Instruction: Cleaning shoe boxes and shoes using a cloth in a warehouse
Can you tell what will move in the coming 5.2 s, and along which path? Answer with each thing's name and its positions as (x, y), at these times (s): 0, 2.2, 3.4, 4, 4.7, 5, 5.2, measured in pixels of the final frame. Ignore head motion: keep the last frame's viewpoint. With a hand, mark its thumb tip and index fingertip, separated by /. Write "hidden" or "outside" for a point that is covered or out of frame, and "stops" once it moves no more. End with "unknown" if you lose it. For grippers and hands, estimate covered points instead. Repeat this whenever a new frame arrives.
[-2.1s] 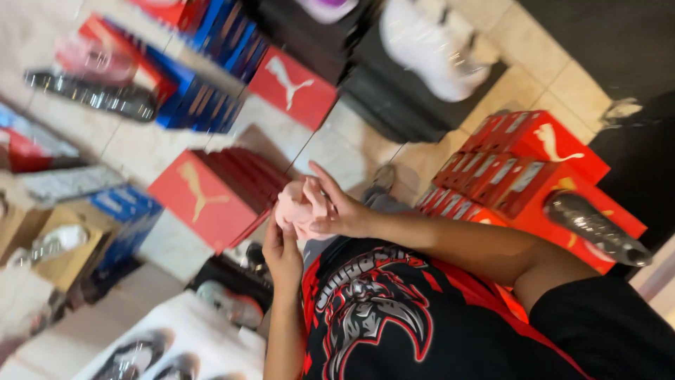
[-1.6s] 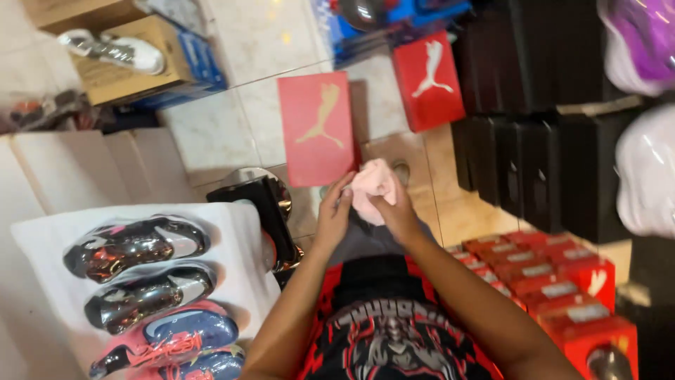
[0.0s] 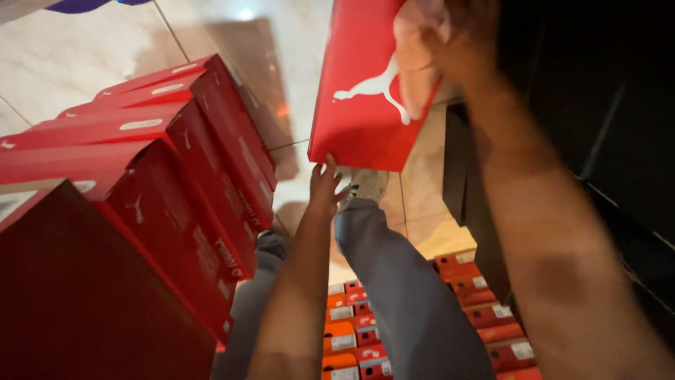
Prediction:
pink cloth: (419, 53) hidden outside hidden outside outside outside
red Puma shoe box with white logo: (374, 84) outside outside outside outside outside hidden
left hand: (328, 152)/(324, 157) outside outside outside outside outside outside

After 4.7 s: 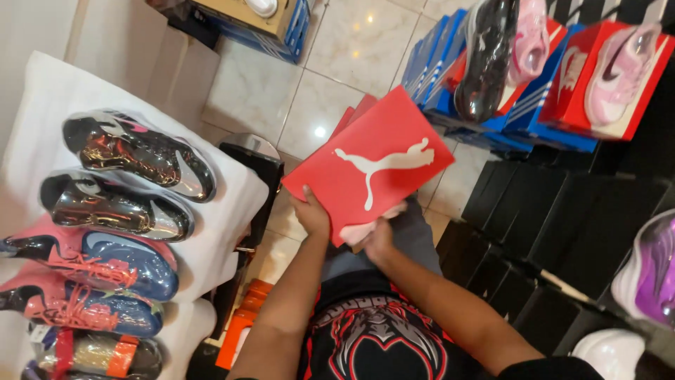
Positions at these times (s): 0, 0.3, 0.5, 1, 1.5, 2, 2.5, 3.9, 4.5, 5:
pink cloth: (364, 229) (371, 257) (351, 230) (324, 221) (323, 221) (297, 160) (400, 105) (446, 178) (490, 202) (386, 287)
red Puma shoe box with white logo: (368, 166) (368, 168) (358, 168) (364, 177) (368, 172) (372, 162) (387, 150) (411, 210) (416, 206) (405, 208)
left hand: (308, 187)/(297, 192) (316, 198)/(293, 190) (353, 244)/(351, 214) (296, 205)/(307, 204) (301, 199)/(311, 196) (303, 130)/(297, 134) (405, 80)/(393, 88) (468, 185)/(474, 165) (498, 232)/(515, 221) (385, 292)/(404, 294)
right hand: (372, 208)/(365, 202) (369, 239)/(368, 242) (345, 224)/(343, 232) (394, 171)/(412, 111) (393, 169)/(414, 111) (394, 168)/(419, 111) (394, 166)/(416, 116) (469, 246)/(487, 220) (469, 253)/(485, 224) (463, 259)/(477, 230)

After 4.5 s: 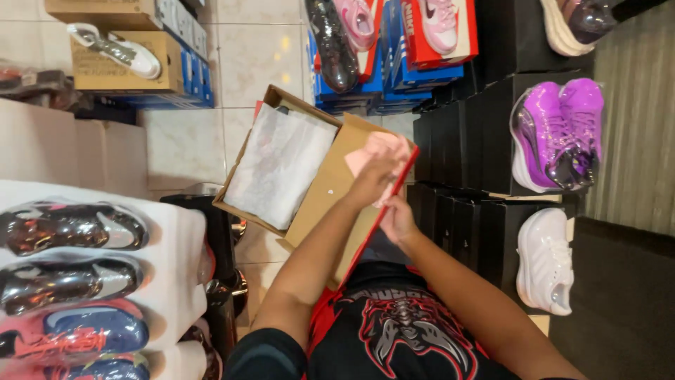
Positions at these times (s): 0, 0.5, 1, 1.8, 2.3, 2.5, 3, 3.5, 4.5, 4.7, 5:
pink cloth: (378, 154) (324, 260) (212, 253) (239, 219) (249, 211) (249, 209) (275, 237) (225, 154) (321, 254) (374, 293) outside
red Puma shoe box with white logo: (314, 182) (310, 187) (276, 185) (267, 169) (268, 155) (275, 151) (262, 153) (279, 158) (406, 313) (439, 375) outside
left hand: (396, 175)/(402, 160) (326, 265)/(340, 259) (189, 235)/(197, 246) (242, 201)/(211, 195) (234, 189)/(229, 207) (238, 187)/(232, 204) (276, 210)/(272, 211) (232, 131)/(210, 138) (354, 252)/(345, 245) (409, 301)/(396, 285) outside
right hand: (383, 203)/(388, 174) (380, 210)/(385, 182) (323, 184)/(340, 160) (303, 135)/(306, 118) (293, 106)/(296, 82) (290, 136)/(315, 136) (284, 129)/(285, 115) (314, 167)/(332, 172) (431, 368)/(431, 350) outside outside

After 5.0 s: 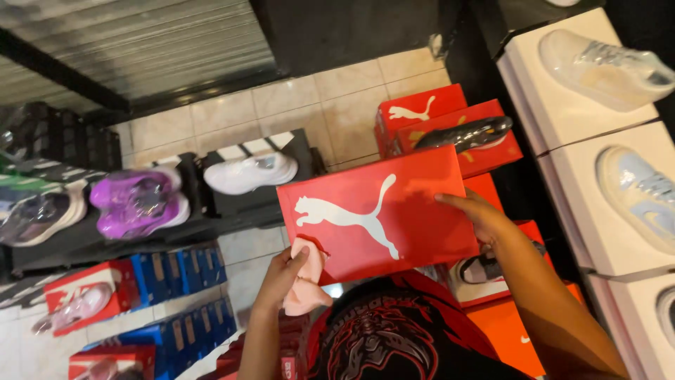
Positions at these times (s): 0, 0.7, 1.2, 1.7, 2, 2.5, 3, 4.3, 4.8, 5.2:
pink cloth: (306, 280) (325, 108) (378, 118) (397, 133) (402, 125) (383, 114) (279, 233) (296, 344) (282, 348) (338, 269)
red Puma shoe box with white logo: (377, 215) (384, 53) (415, 86) (431, 116) (439, 109) (431, 97) stops
red Puma shoe box with gold logo: hidden hidden hidden hidden hidden hidden hidden outside outside (268, 312)
left hand: (308, 246)/(311, 253) (333, 75)/(329, 89) (378, 101)/(376, 112) (395, 121)/(386, 123) (399, 113)/(392, 121) (373, 104)/(373, 117) (247, 238)/(253, 221) outside outside (223, 362)/(218, 352)
right hand: (427, 199)/(433, 194) (433, 14)/(438, 36) (454, 72)/(455, 83) (480, 109)/(481, 108) (489, 105)/(491, 100) (406, 87)/(407, 75) (285, 238)/(281, 222) (294, 361)/(302, 347) (279, 358)/(283, 356) (329, 277)/(343, 272)

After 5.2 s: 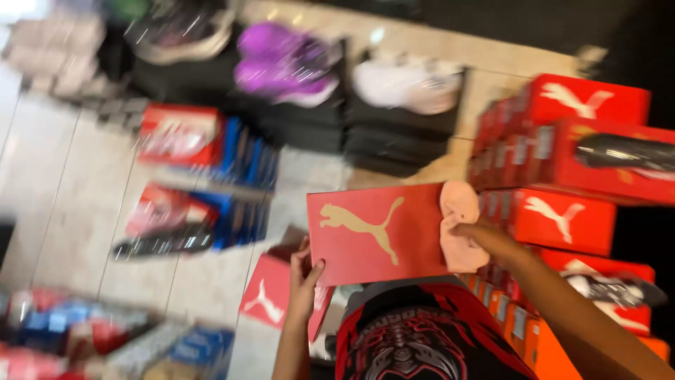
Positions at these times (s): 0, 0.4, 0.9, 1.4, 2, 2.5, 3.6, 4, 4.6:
pink cloth: (461, 226) (673, 178) outside (630, 88) (622, 103) outside (452, 192) (369, 255) (259, 288)
red Puma shoe box with gold logo: (380, 234) (565, 157) (614, 45) (603, 90) (604, 97) (606, 92) (606, 92) hidden hidden
left hand: (321, 260)/(313, 249) (507, 158)/(479, 132) (583, 42)/(550, 48) (572, 98)/(548, 95) (584, 94)/(554, 93) (555, 89)/(536, 88) (460, 229)/(455, 210) (356, 272)/(361, 266) (307, 320)/(322, 315)
right hand: (450, 229)/(461, 231) (659, 178)/(654, 162) outside (608, 92)/(649, 79) (609, 107)/(637, 101) outside (463, 217)/(460, 188) (371, 255)/(362, 231) (277, 286)/(259, 283)

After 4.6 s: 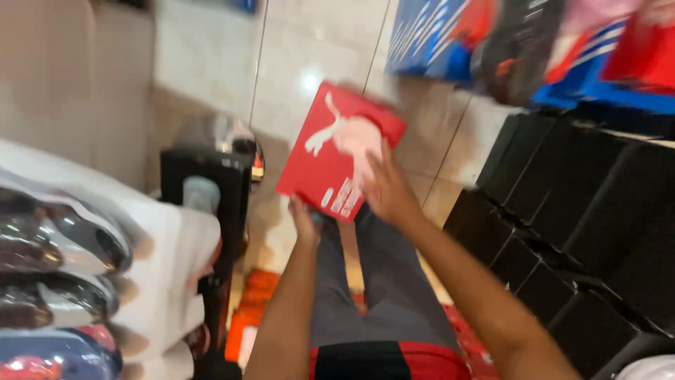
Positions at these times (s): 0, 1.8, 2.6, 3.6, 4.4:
pink cloth: (359, 148) (345, 77) (357, 232) (313, 202) (389, 199)
left hand: (292, 188)/(294, 193) (301, 181)/(298, 183) (299, 179)/(295, 181) (295, 193)/(295, 186) (350, 194)/(346, 182)
right hand: (361, 179)/(369, 151) (337, 87)/(340, 74) (365, 207)/(360, 208) (349, 159)/(368, 103) (391, 188)/(393, 188)

